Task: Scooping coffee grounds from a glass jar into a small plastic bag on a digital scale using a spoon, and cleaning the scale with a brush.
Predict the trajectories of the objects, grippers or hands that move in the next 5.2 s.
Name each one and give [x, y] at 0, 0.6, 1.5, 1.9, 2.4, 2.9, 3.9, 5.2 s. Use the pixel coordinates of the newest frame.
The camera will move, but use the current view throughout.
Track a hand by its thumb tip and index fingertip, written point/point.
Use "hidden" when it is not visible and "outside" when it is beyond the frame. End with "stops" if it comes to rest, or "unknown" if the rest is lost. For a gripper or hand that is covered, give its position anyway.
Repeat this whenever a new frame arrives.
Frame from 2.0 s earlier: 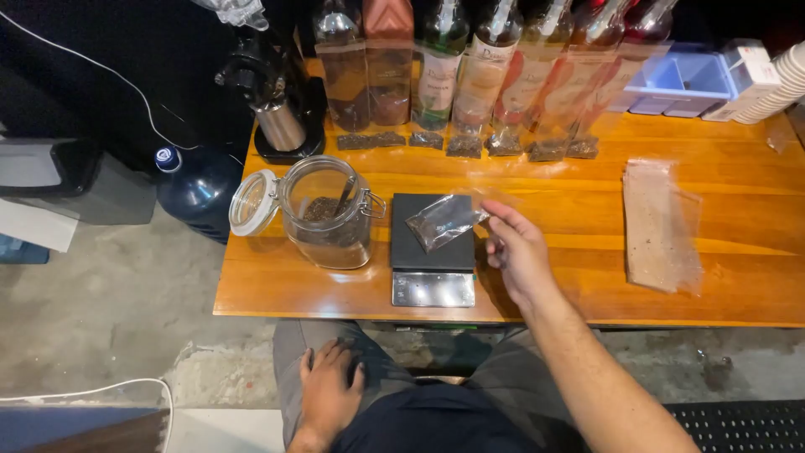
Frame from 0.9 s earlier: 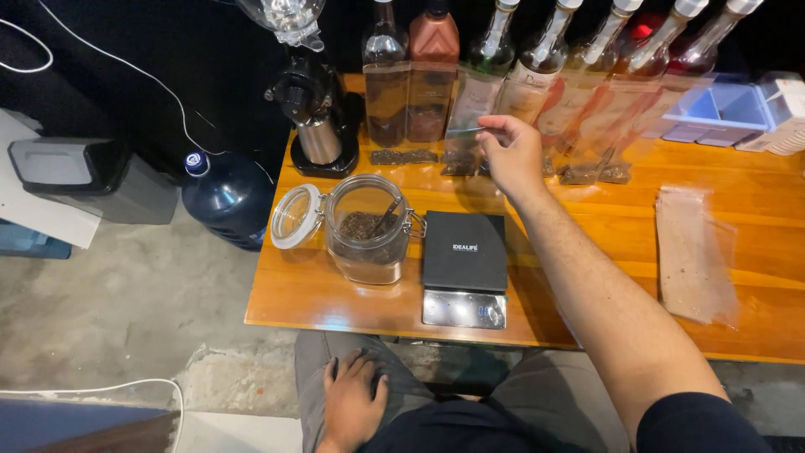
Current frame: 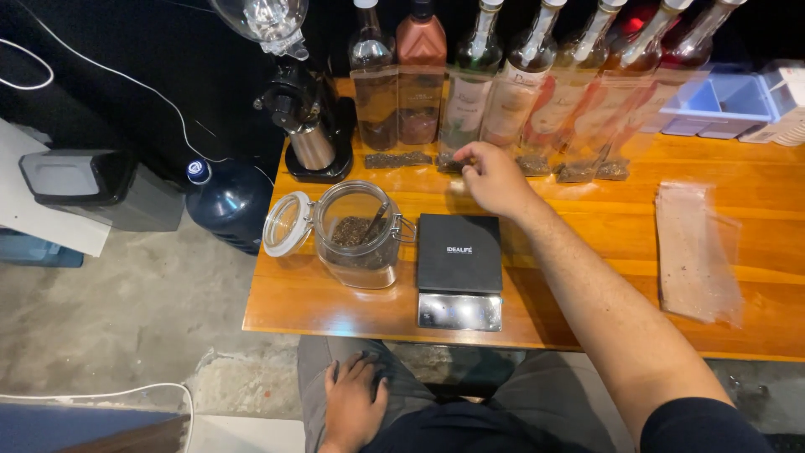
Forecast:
small clear plastic bag: [707, 257] [707, 257] [754, 282] [532, 312] [425, 403] [428, 418] [331, 381] [321, 375]
left hand: [383, 381]/[379, 373] [381, 384]/[380, 373] [379, 362]/[380, 381] [427, 383]/[443, 369] [398, 366]/[405, 356] [394, 363]/[407, 344] [340, 375]/[332, 361] [310, 356]/[298, 355]
right hand: [470, 168]/[455, 162] [602, 253]/[607, 230] [777, 308]/[770, 301] [562, 343]/[554, 337] [448, 403]/[444, 399] [446, 406]/[440, 403] [390, 223]/[389, 217] [368, 212]/[371, 223]

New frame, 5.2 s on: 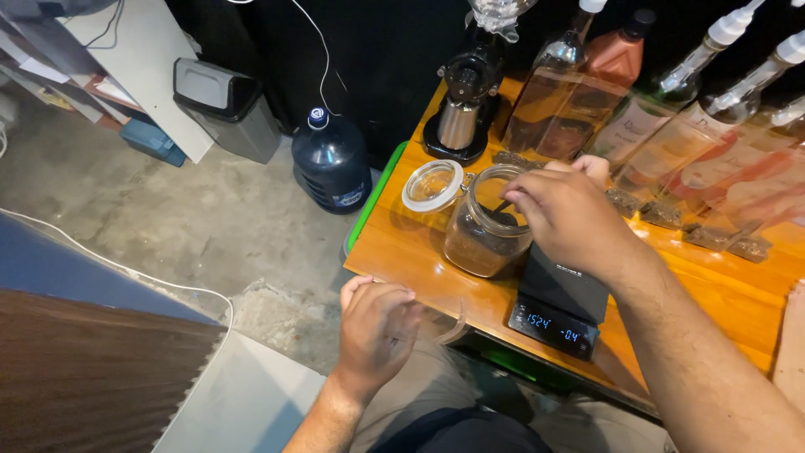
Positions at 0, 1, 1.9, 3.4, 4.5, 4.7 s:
small clear plastic bag: [430, 322] [439, 320] [489, 359] [456, 337] [423, 284] [428, 271]
long metal spoon: [506, 205] [555, 330] [526, 362] [601, 203] [571, 202] [574, 200]
left hand: [416, 304]/[410, 298] [440, 310]/[440, 299] [479, 350]/[473, 344] [448, 327]/[445, 321] [408, 285]/[410, 274] [412, 268]/[412, 261]
right hand: [514, 194]/[508, 205] [665, 347]/[621, 337] [558, 370]/[544, 376] [729, 194]/[689, 194] [633, 189]/[611, 192] [647, 188]/[624, 192]

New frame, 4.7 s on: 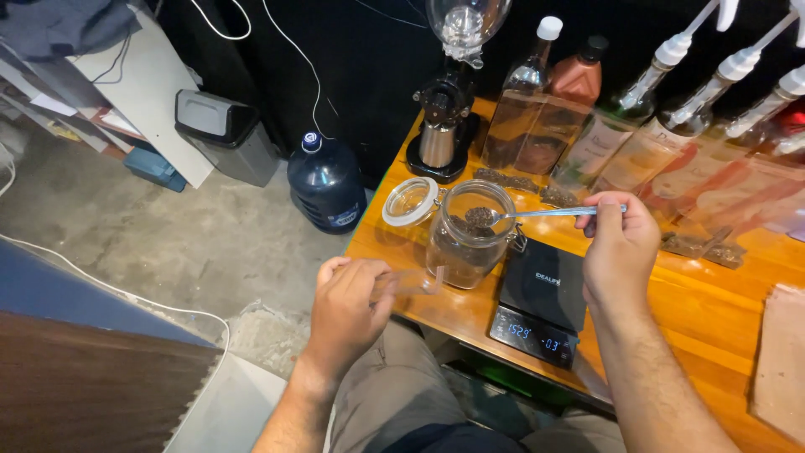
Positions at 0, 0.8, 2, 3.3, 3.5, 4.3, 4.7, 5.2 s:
small clear plastic bag: [405, 284] [410, 263] [409, 275] [404, 267] [406, 270] [408, 271] [406, 277] [414, 275]
long metal spoon: [543, 213] [530, 235] [511, 239] [526, 218] [536, 217] [515, 242] [487, 261] [467, 264]
left hand: [390, 282]/[389, 275] [386, 260]/[386, 251] [385, 292]/[392, 270] [377, 275]/[380, 265] [378, 275]/[383, 266] [379, 281]/[388, 268] [386, 281]/[389, 269] [388, 286]/[395, 270]
right hand: [609, 199]/[588, 204] [589, 212]/[568, 218] [593, 234]/[567, 233] [589, 206]/[567, 204] [598, 207]/[578, 205] [576, 222]/[554, 229] [545, 237]/[524, 246] [533, 261]/[513, 259]

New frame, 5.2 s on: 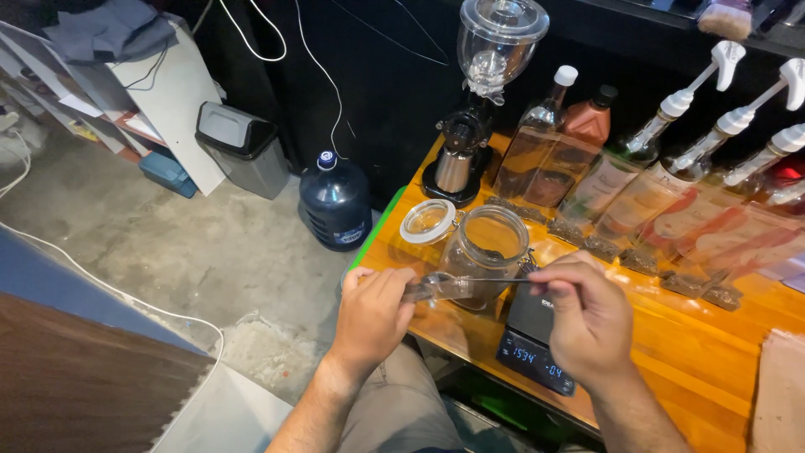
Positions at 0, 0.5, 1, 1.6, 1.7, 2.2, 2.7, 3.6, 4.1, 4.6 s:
small clear plastic bag: [430, 289] [360, 263] [409, 280] [424, 280] [424, 280] [426, 286] [427, 285] [350, 253] [405, 271] [425, 280]
long metal spoon: [488, 279] [502, 238] [532, 242] [555, 240] [557, 240] [511, 270] [488, 272] [510, 236] [565, 230] [535, 244]
left hand: [404, 299]/[413, 283] [377, 275]/[368, 263] [391, 283]/[392, 272] [400, 281]/[402, 272] [399, 279]/[403, 275] [400, 283]/[405, 279] [400, 292]/[409, 279] [375, 268]/[364, 258] [407, 288]/[403, 283] [426, 303]/[420, 290]
right hand: [552, 280]/[532, 278] [515, 224]/[510, 230] [571, 227]/[549, 225] [616, 233]/[598, 229] [624, 231]/[603, 230] [570, 249]/[549, 257] [544, 268]/[525, 270] [540, 212]/[524, 219] [624, 217]/[603, 219] [596, 223]/[575, 224]

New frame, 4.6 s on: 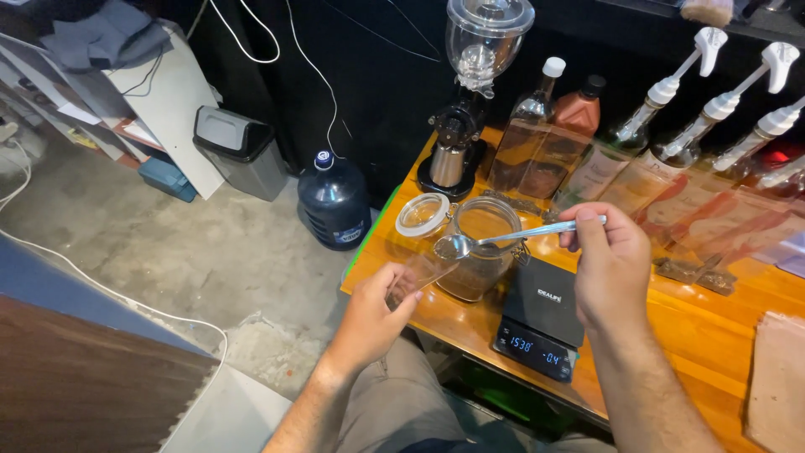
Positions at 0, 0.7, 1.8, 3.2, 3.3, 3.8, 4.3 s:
small clear plastic bag: [419, 272] [412, 269] [567, 341] [663, 325] [667, 329] [748, 312] [654, 345]
long metal spoon: [525, 233] [531, 215] [499, 242] stops
left hand: [421, 294]/[415, 282] [416, 291]/[409, 277] [552, 357]/[582, 363] [533, 409]/[532, 426] [520, 409]/[517, 417] [481, 414]/[482, 413] [482, 406]/[484, 407]
right hand: [583, 210]/[563, 212] [603, 203]/[581, 200] [623, 332]/[625, 339] [690, 309]/[689, 311] [692, 311]/[691, 312] outside/[797, 300] [671, 339]/[698, 375]

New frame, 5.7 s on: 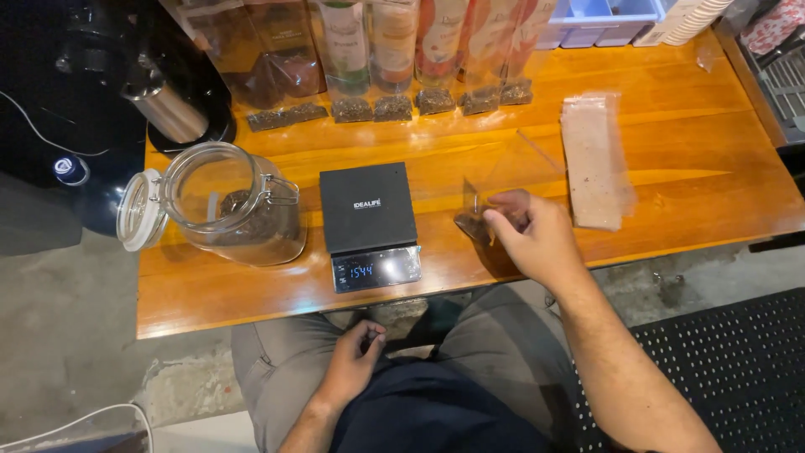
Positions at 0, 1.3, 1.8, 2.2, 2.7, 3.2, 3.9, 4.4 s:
small clear plastic bag: [497, 199] [407, 185] [407, 185] [407, 185] [407, 185] [388, 196] [280, 336] [267, 312]
long metal spoon: [249, 201] [249, 201] [249, 201] [249, 201] [249, 201] [249, 201] [244, 200] [225, 185]
left hand: [382, 336]/[384, 337] [379, 335]/[381, 335] [382, 332]/[381, 340] [381, 332]/[380, 339] [382, 333]/[369, 350] [345, 352]/[339, 325] [258, 346]/[293, 330] [268, 344]/[273, 342]
right hand: [489, 215]/[492, 203] [511, 158]/[501, 153] [513, 168]/[504, 170] [511, 169]/[502, 171] [464, 199]/[464, 173] [397, 229]/[377, 217] [252, 213]/[233, 193] [205, 171]/[207, 173]

